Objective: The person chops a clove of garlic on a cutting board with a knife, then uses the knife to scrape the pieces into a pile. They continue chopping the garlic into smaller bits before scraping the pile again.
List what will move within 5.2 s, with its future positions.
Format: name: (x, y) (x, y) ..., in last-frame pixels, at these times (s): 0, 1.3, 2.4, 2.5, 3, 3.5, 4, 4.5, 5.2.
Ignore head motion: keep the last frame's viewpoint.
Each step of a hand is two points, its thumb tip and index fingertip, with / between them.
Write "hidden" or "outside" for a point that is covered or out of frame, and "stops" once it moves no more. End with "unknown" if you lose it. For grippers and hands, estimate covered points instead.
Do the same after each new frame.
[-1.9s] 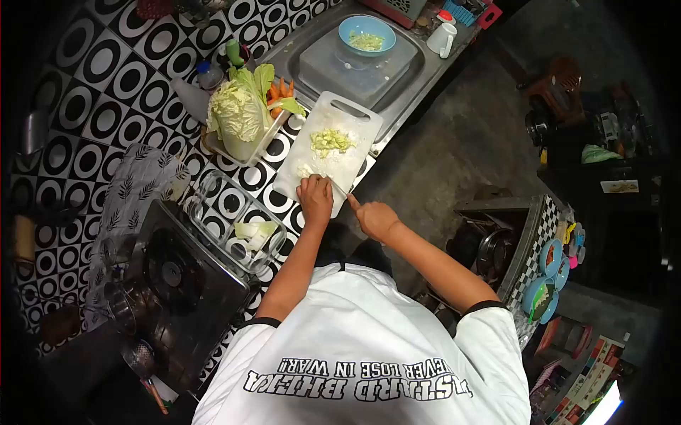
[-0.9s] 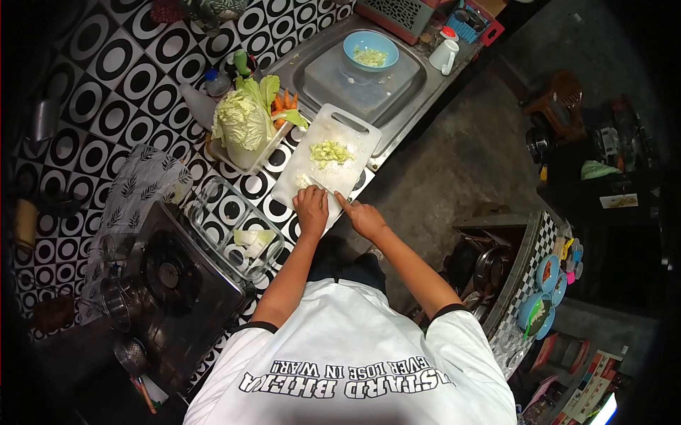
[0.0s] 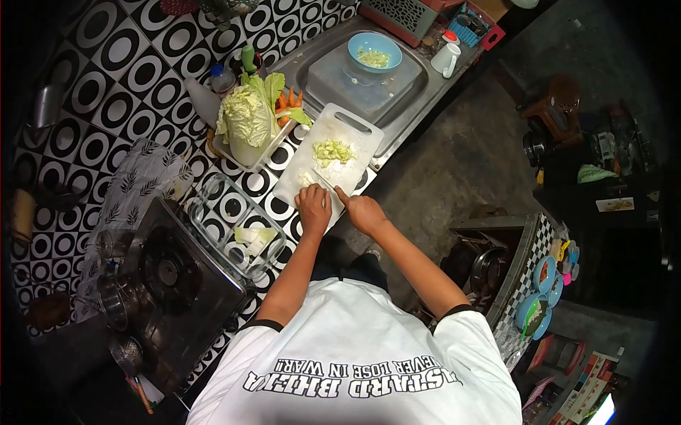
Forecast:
kitchen knife: (329, 184) (335, 199) (335, 199) (336, 200) (334, 198) (330, 194) (321, 184) (326, 184) (324, 189)
right hand: (354, 209)/(336, 185) (358, 222)/(341, 199) (359, 226)/(342, 202) (359, 226)/(342, 203) (359, 225)/(341, 201) (353, 221)/(338, 196) (347, 211)/(329, 186) (352, 209)/(332, 186) (341, 213)/(330, 190)

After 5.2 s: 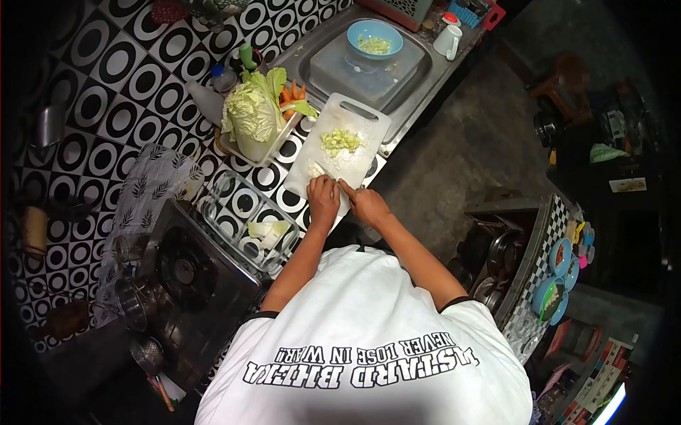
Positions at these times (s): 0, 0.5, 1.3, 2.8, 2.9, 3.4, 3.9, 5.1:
right hand: (352, 201)/(340, 180) (352, 205)/(341, 183) (355, 209)/(345, 186) (359, 213)/(344, 187) (359, 213)/(344, 188) (358, 215)/(342, 185) (355, 202)/(337, 176) (366, 201)/(356, 181)

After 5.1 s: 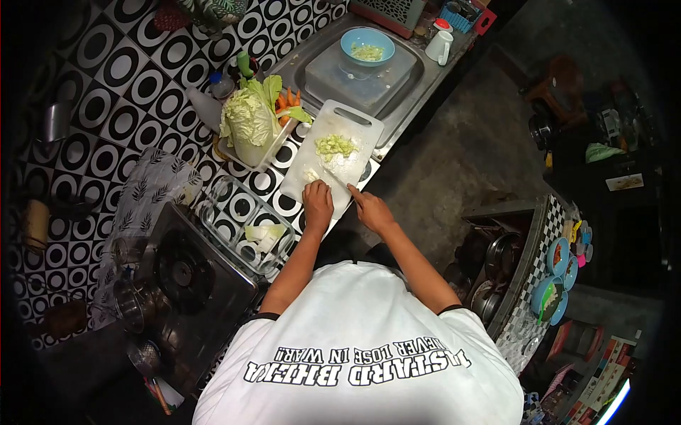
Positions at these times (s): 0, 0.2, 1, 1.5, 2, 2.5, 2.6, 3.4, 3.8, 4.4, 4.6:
kitchen knife: (340, 182) (342, 177) (334, 194) stops
right hand: (360, 204)/(350, 185) (360, 197)/(350, 179) (348, 215)/(340, 196) stops

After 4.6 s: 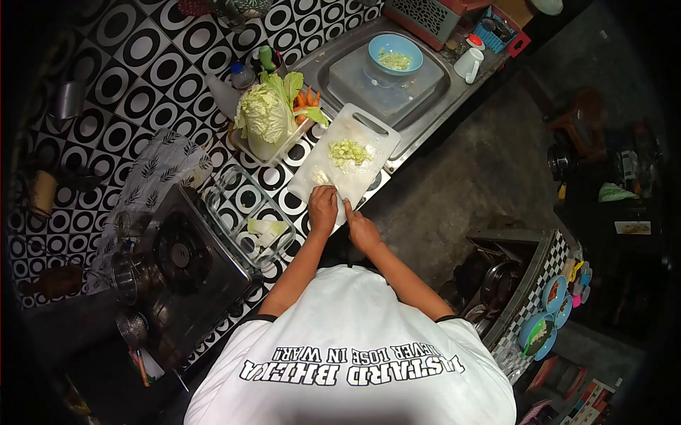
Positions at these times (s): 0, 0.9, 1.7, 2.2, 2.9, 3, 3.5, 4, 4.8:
kitchen knife: (342, 198) (336, 186) (333, 178) (338, 181) (348, 181) (348, 181) (346, 187) stops
right hand: (353, 227)/(347, 199) (348, 215)/(346, 189) (352, 204)/(343, 179) (356, 205)/(349, 183) (365, 204)/(357, 184) (366, 204)/(357, 184) (363, 208)/(355, 190) stops

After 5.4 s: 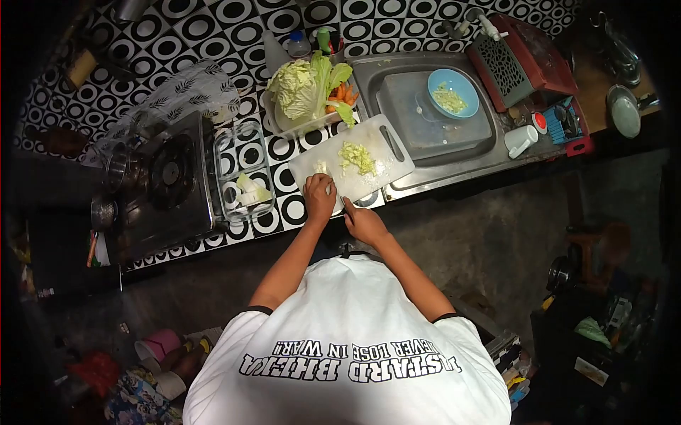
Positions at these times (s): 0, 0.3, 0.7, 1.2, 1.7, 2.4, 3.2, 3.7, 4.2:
kitchen knife: (339, 194) (342, 195) (340, 194) (337, 194) (337, 195) (339, 193) (344, 189) (348, 188) (356, 186)
left hand: (332, 184)/(331, 181) (333, 185)/(332, 181) (333, 185)/(334, 181) (333, 183)/(333, 179) (332, 183)/(333, 178) (331, 183)/(331, 178) (323, 175)/(320, 156) (326, 173)/(325, 163) (324, 183)/(325, 175)
right hand: (347, 217)/(346, 198) (347, 218)/(347, 199) (343, 218)/(345, 201) (336, 218)/(342, 201) (336, 219)/(342, 201) (340, 217)/(345, 201) (348, 212)/(351, 196) (350, 211)/(354, 195) (357, 210)/(361, 195)

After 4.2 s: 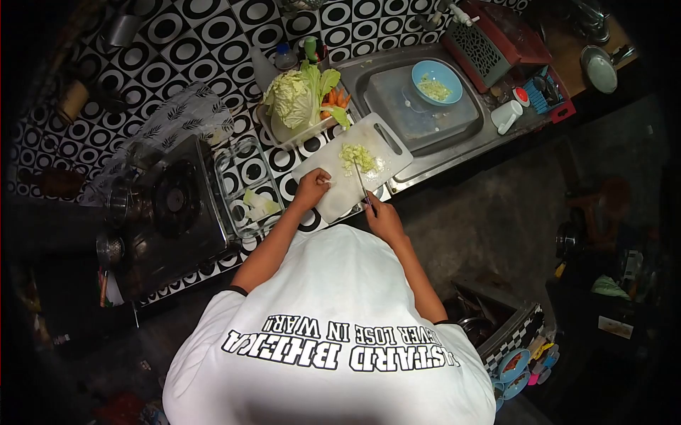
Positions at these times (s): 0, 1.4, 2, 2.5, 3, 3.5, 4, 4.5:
kitchen knife: (362, 184) (350, 196) (345, 200) (350, 201) (350, 201) (351, 199) (348, 197) (349, 193)
bunch of garlic slices: (323, 181) (328, 182) (329, 185) (339, 186) stops
right hand: (366, 206)/(368, 192) (357, 221)/(358, 206) (353, 223)/(353, 206) (356, 225)/(357, 208) (356, 223)/(358, 208) (359, 224)/(358, 205) (362, 228)/(355, 201) (361, 217)/(355, 194)

